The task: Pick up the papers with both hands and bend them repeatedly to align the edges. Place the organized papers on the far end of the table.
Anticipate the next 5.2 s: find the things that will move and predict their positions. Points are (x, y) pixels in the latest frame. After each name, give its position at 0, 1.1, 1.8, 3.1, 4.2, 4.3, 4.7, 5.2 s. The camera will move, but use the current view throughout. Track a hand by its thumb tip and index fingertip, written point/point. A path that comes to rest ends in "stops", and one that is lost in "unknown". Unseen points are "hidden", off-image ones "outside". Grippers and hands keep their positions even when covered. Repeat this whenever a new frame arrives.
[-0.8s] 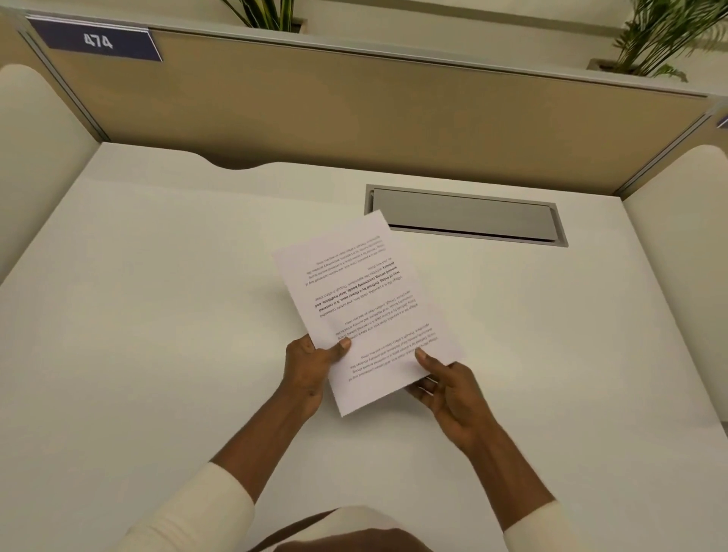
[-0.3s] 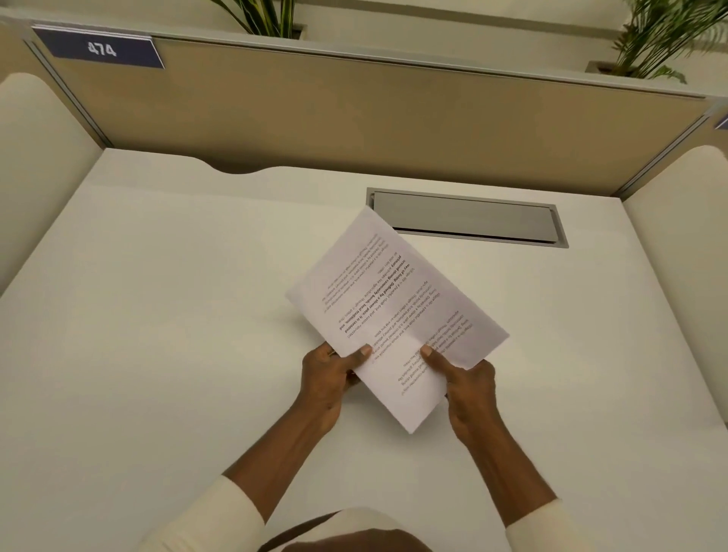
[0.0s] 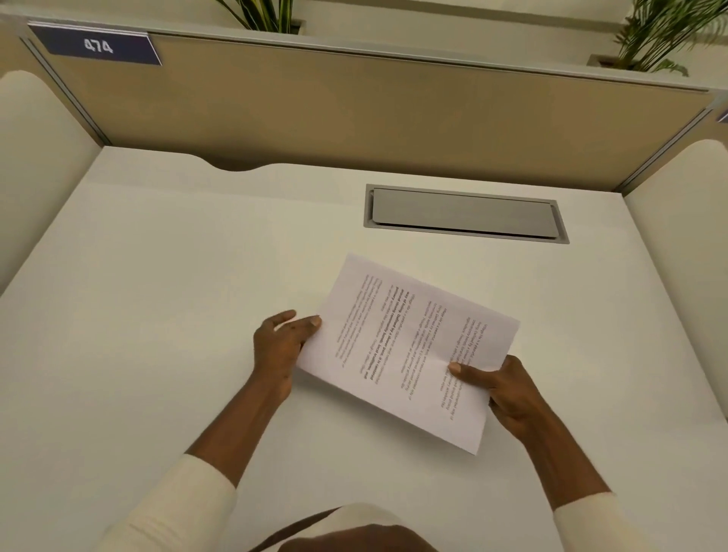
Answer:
stack of printed white papers: (407, 349) (409, 299) (413, 298) (408, 327) (364, 339) (362, 347) (381, 399) (522, 363)
left hand: (321, 321)/(305, 315) (345, 300)/(341, 288) (353, 302)/(347, 289) (352, 331)/(349, 314) (315, 381)/(308, 359) (289, 372)/(287, 355) (331, 357)/(333, 363) (472, 339)/(468, 339)
right hand: (452, 372)/(452, 347) (451, 323)/(467, 308) (447, 328)/(468, 307) (448, 354)/(454, 333) (398, 372)/(408, 352) (403, 379)/(412, 357) (433, 415)/(433, 387) (571, 367)/(564, 352)

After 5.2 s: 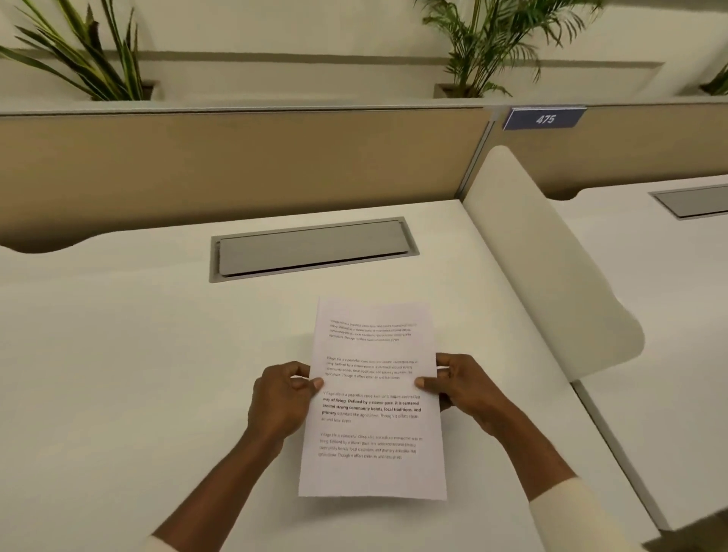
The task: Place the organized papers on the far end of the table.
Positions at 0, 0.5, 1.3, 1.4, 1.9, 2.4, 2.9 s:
stack of printed white papers: (373, 390) (445, 273) (446, 252) stops
left hand: (321, 379)/(316, 381) (405, 266)/(402, 270) (418, 246)/(412, 251) (423, 246)/(408, 245) (434, 243)/(405, 247) (433, 241)/(411, 248) (432, 242)/(403, 246)
right hand: (417, 381)/(412, 366) (471, 263)/(475, 266) (471, 242)/(475, 242) (472, 242)/(475, 243) (461, 237)/(479, 237) (459, 237)/(476, 242) (457, 240)/(482, 233)

